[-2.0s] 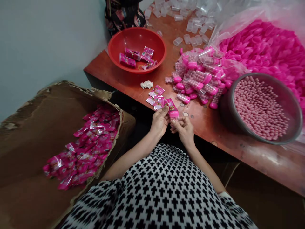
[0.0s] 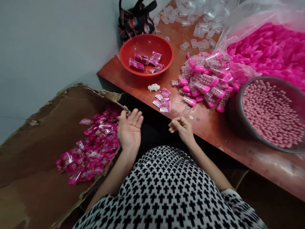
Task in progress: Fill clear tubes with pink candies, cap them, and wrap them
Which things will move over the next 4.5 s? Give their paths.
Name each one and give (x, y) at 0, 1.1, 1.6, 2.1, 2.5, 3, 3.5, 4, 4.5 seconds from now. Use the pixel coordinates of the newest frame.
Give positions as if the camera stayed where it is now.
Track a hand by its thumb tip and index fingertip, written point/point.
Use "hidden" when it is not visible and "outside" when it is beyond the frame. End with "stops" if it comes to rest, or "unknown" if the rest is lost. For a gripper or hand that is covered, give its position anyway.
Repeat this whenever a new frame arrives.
pink-capped candy tube: (189, 101) (189, 101) (186, 110) (184, 108) (184, 107) (183, 114) (172, 121) stops
pink printed wrapper sleeve: (165, 106) (172, 114) (165, 115) (164, 114) (162, 112) (164, 114) (165, 109) (170, 106) (167, 109)
left hand: (123, 112)/(131, 108) (173, 116)/(171, 118) (166, 114)/(164, 118) (164, 113)/(163, 116) (163, 112)/(163, 113) (162, 109)/(162, 113) (167, 109)/(166, 113) (174, 113)/(172, 116) (175, 114)/(173, 118)
right hand: (172, 121)/(173, 123) (178, 106)/(179, 103) (192, 114)/(192, 106) (176, 110)/(180, 109) (181, 109)/(183, 101) (181, 115)/(183, 117) (172, 124)/(175, 123) stops

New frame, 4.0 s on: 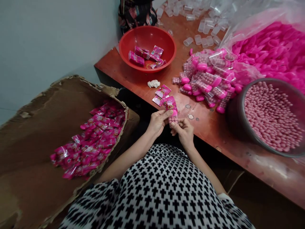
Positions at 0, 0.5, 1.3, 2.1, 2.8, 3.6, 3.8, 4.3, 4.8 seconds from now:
pink-capped candy tube: (173, 120) (173, 119) (165, 120) hidden hidden hidden hidden hidden hidden
pink printed wrapper sleeve: (170, 104) (167, 107) (163, 113) hidden hidden hidden hidden hidden hidden
pink-capped candy tube: hidden hidden hidden hidden hidden hidden (215, 98) (192, 114) (171, 123)
pink printed wrapper sleeve: hidden hidden hidden hidden (164, 107) (159, 108) (159, 108) (166, 114) (163, 114)
left hand: (174, 111)/(172, 114) (174, 113)/(172, 117) (171, 121)/(169, 125) (163, 93)/(165, 93) (163, 106)/(161, 107) (159, 109)/(160, 110) (158, 109)/(160, 110) (165, 110)/(165, 112) (162, 109)/(163, 112)
right hand: (172, 123)/(175, 123) (172, 122)/(174, 122) (168, 122)/(172, 122) (173, 111)/(173, 115) (163, 99)/(168, 95) (214, 81)/(211, 79) (209, 96)/(210, 93) (192, 117)/(196, 115) (169, 126)/(172, 125)

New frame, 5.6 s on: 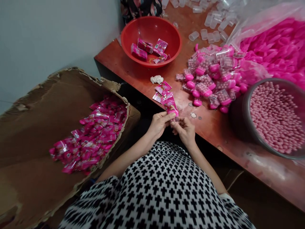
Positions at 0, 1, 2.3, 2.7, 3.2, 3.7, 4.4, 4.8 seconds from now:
pink-capped candy tube: (174, 118) (173, 120) (170, 119) (171, 119) (167, 119) hidden hidden hidden
pink printed wrapper sleeve: (171, 106) (171, 108) (169, 106) (167, 106) (164, 112) hidden hidden hidden
left hand: (177, 115)/(174, 118) (176, 116)/(174, 119) (170, 112)/(170, 116) (169, 114)/(171, 117) (169, 119)/(170, 122) (170, 106)/(168, 98) (165, 78)/(162, 76) (169, 89)/(167, 82)
right hand: (173, 122)/(175, 120) (176, 124)/(177, 120) (171, 124)/(173, 122) (172, 124)/(173, 122) (168, 121)/(173, 119) (177, 117)/(177, 120) (179, 113)/(179, 115) (181, 111)/(182, 114)

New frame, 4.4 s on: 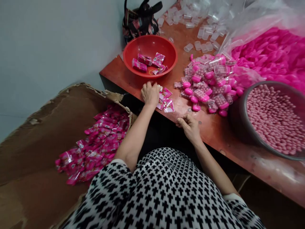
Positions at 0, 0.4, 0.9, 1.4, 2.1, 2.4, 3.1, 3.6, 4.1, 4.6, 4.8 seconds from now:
pink-capped candy tube: hidden hidden hidden hidden (197, 119) (198, 117) (178, 127) (179, 125) (176, 129) (177, 134) (176, 125)
pink printed wrapper sleeve: (168, 106) (168, 106) (175, 107) (176, 114) (169, 116) (170, 118) (173, 113) (176, 111) (177, 116) (181, 122) (173, 111)
left hand: (164, 88)/(161, 86) (168, 97)/(166, 90) (175, 113)/(176, 109) (178, 115)/(175, 117) (169, 116)/(168, 118) (169, 114)/(169, 115) (175, 114)/(173, 118) (181, 117)/(177, 122) (181, 123)/(179, 129) (183, 129)/(181, 133) (176, 117)/(177, 121)
right hand: (179, 119)/(180, 121) (181, 118)/(182, 120) (177, 108)/(180, 105) (189, 103)/(190, 100) (203, 117)/(201, 113) (195, 121)/(199, 123) (178, 128)/(176, 131) (178, 127)/(176, 128) (183, 124)/(181, 125) (189, 114)/(187, 117) (182, 127)/(181, 123)

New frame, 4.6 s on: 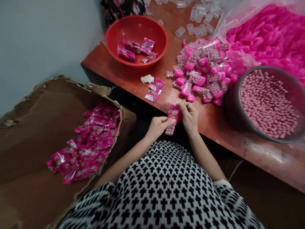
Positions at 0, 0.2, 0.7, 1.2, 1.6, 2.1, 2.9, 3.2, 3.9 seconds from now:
pink-capped candy tube: (171, 126) (169, 117) (170, 115) (171, 116) (171, 120) (170, 134) (169, 135) (164, 136) (171, 130)
pink printed wrapper sleeve: (173, 113) (165, 101) (165, 101) (167, 102) (166, 105) (162, 121) (164, 121) (157, 123) (169, 122)
left hand: (176, 120)/(175, 125) (168, 108)/(170, 113) (172, 109)/(171, 113) (174, 110)/(173, 114) (171, 115)/(170, 118) (172, 129)/(172, 128) (167, 135)/(169, 139) (159, 134)/(167, 129) (174, 135)/(172, 137)
right hand: (182, 105)/(180, 107) (175, 118)/(174, 114) (171, 121)/(173, 119) (171, 121)/(173, 121) (171, 127)/(175, 125) (169, 142)/(173, 140) (170, 142)/(173, 141) (166, 143)/(170, 142) (170, 138)/(176, 133)

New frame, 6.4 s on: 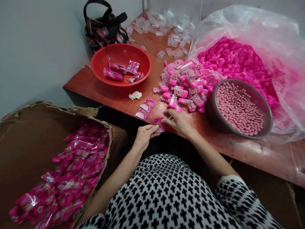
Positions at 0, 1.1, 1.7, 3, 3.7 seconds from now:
pink-capped candy tube: hidden (167, 128) (169, 127) (170, 138) (168, 129)
pink printed wrapper sleeve: (159, 125) (159, 116) (164, 113) (170, 125) (161, 116)
left hand: (160, 126)/(160, 127) (161, 116)/(159, 120) (171, 120)/(168, 123) (174, 132)/(172, 134) (165, 121)/(166, 125)
right hand: (164, 118)/(164, 115) (169, 130)/(169, 128) (171, 129)/(171, 125) (174, 122)/(172, 118) (168, 136)/(168, 133)

